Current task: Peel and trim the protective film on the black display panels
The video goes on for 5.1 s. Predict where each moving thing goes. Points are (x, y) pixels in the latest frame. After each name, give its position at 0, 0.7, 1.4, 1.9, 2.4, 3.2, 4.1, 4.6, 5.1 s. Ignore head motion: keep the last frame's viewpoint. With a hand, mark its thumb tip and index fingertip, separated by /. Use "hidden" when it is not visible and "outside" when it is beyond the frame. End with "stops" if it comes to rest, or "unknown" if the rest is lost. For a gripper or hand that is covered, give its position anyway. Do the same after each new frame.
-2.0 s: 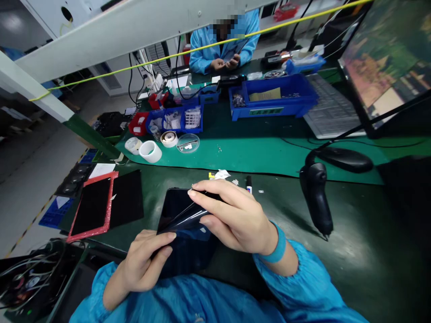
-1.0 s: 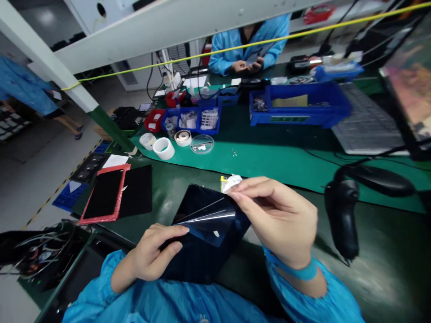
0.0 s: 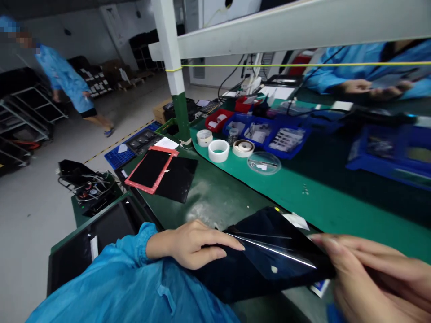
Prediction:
black display panel with clear protective film: (259, 258) (258, 253) (254, 253) (251, 245) (255, 250) (257, 258) (248, 247) (249, 260) (265, 246)
left hand: (223, 255)/(242, 248) (219, 241)/(237, 241) (223, 248)/(242, 245) (218, 242)/(236, 240) (218, 241)/(234, 242) (222, 247)/(240, 248) (219, 225)/(234, 231) (238, 225)/(244, 233) (244, 216)/(252, 221)

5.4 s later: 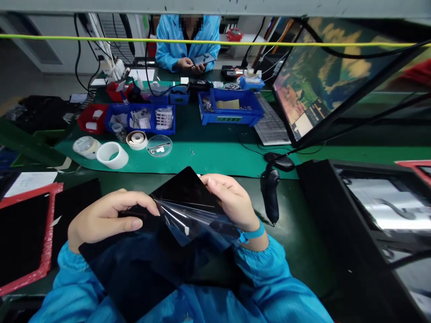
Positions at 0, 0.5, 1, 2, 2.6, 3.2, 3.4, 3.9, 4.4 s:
black display panel with clear protective film: (158, 244) (157, 247) (154, 247) (161, 254) (161, 260) (156, 274) (155, 265) (149, 261) (163, 222)
left hand: (144, 220)/(156, 214) (146, 222)/(160, 215) (151, 224)/(162, 218) (148, 228)/(158, 222) (151, 230)/(163, 223) (148, 236)/(161, 227) (147, 237)/(162, 221) (149, 233)/(159, 221) unknown
right hand: (207, 176)/(195, 190) (204, 181)/(207, 200) (200, 190)/(219, 203) (206, 206)/(227, 212) (212, 174)/(223, 206) (198, 233)/(212, 218) (183, 219)/(202, 216) (234, 167)/(213, 188) (187, 196)/(195, 191)

